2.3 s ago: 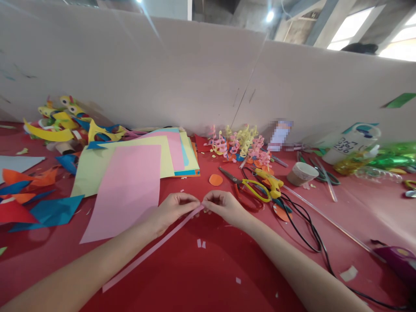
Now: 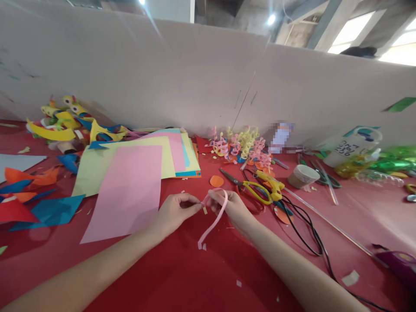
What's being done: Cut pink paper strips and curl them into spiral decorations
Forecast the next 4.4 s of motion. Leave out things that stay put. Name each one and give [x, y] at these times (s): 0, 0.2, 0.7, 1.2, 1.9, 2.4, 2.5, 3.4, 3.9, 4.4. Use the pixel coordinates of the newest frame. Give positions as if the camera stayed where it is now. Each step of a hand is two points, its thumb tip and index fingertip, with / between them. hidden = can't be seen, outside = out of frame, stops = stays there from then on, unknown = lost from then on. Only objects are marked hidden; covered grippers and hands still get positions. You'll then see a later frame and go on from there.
pink paper strip: [221, 206] [220, 206] [202, 211] [196, 210] [200, 201] [200, 208] [200, 208] [207, 204] [205, 206] [206, 191]
right hand: [208, 193]/[209, 207] [206, 198]/[205, 197] [207, 203]/[204, 203] [204, 201]/[204, 203] [205, 205]/[200, 201] [206, 205]/[204, 205] [205, 204]/[206, 203] [203, 203]/[205, 205] [202, 204]/[206, 208] [205, 201]/[203, 193]

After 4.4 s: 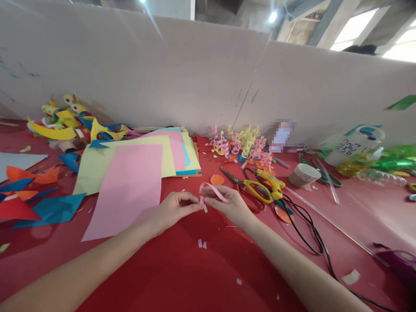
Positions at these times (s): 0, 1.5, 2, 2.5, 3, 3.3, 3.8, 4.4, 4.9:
pink paper strip: [207, 190] [203, 190] [201, 192] [199, 200] [198, 201] [199, 209] [199, 210] [206, 208] [209, 226]
right hand: [205, 200]/[203, 192] [205, 200]/[204, 200] [205, 204]/[203, 206] [203, 202]/[204, 198] [205, 209]/[197, 208] [206, 210]/[197, 209] [204, 204]/[204, 203] stops

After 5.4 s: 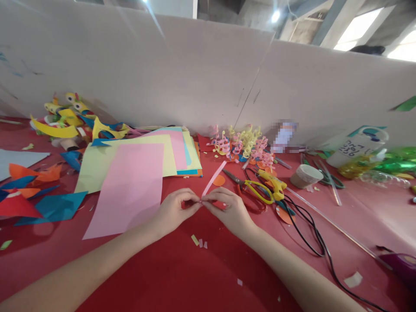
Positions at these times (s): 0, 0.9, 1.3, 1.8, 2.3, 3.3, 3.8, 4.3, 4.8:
pink paper strip: [210, 185] [200, 201] [199, 199] [201, 199] [199, 188] [201, 189] [201, 202] [199, 207] [193, 217]
right hand: [206, 202]/[201, 203] [203, 200]/[205, 201] [206, 205]/[200, 201] [205, 202]/[206, 201] [203, 201]/[205, 201] [205, 203]/[203, 203] [204, 201]/[204, 204] [205, 201]/[206, 196] [206, 206]/[201, 205]

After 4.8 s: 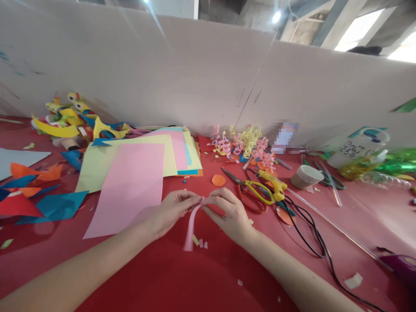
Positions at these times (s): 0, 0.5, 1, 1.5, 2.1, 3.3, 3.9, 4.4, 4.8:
pink paper strip: [193, 217] [199, 188] [202, 188] [206, 188] [202, 205] [202, 196] stops
right hand: [206, 206]/[201, 205] [205, 200]/[209, 197] [204, 201]/[206, 204] [208, 202]/[204, 203] [203, 202]/[203, 206] [204, 203]/[207, 197] [204, 203]/[205, 204] [205, 201]/[208, 200] [207, 202]/[202, 201]

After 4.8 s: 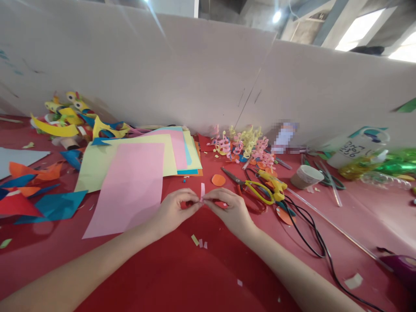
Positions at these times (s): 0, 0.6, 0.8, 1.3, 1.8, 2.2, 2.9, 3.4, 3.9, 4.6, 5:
pink paper strip: [202, 193] [202, 205] [203, 207] [201, 209] [200, 200] [202, 198] stops
left hand: [201, 203]/[202, 208] [203, 206]/[202, 210] [201, 205]/[201, 209] [201, 203]/[201, 211] [201, 199]/[200, 207] [200, 201]/[203, 206] [200, 202]/[202, 202] [200, 202]/[200, 202] [199, 199]/[200, 199] stops

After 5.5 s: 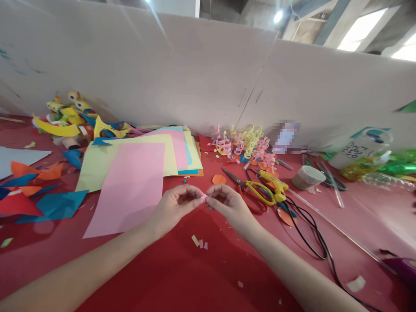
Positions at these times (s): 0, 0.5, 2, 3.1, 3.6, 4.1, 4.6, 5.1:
left hand: [203, 199]/[203, 199] [204, 199]/[203, 199] [203, 203]/[203, 202] [204, 202]/[204, 200] [202, 199]/[205, 198] [204, 203]/[205, 200] [204, 205]/[207, 203] [206, 210]/[210, 202]
right hand: [206, 199]/[208, 196] [209, 198]/[209, 193] [210, 204]/[207, 204] [210, 204]/[207, 204] [210, 201]/[207, 202] [211, 201]/[208, 202] [210, 205]/[208, 205] [213, 205]/[211, 207]

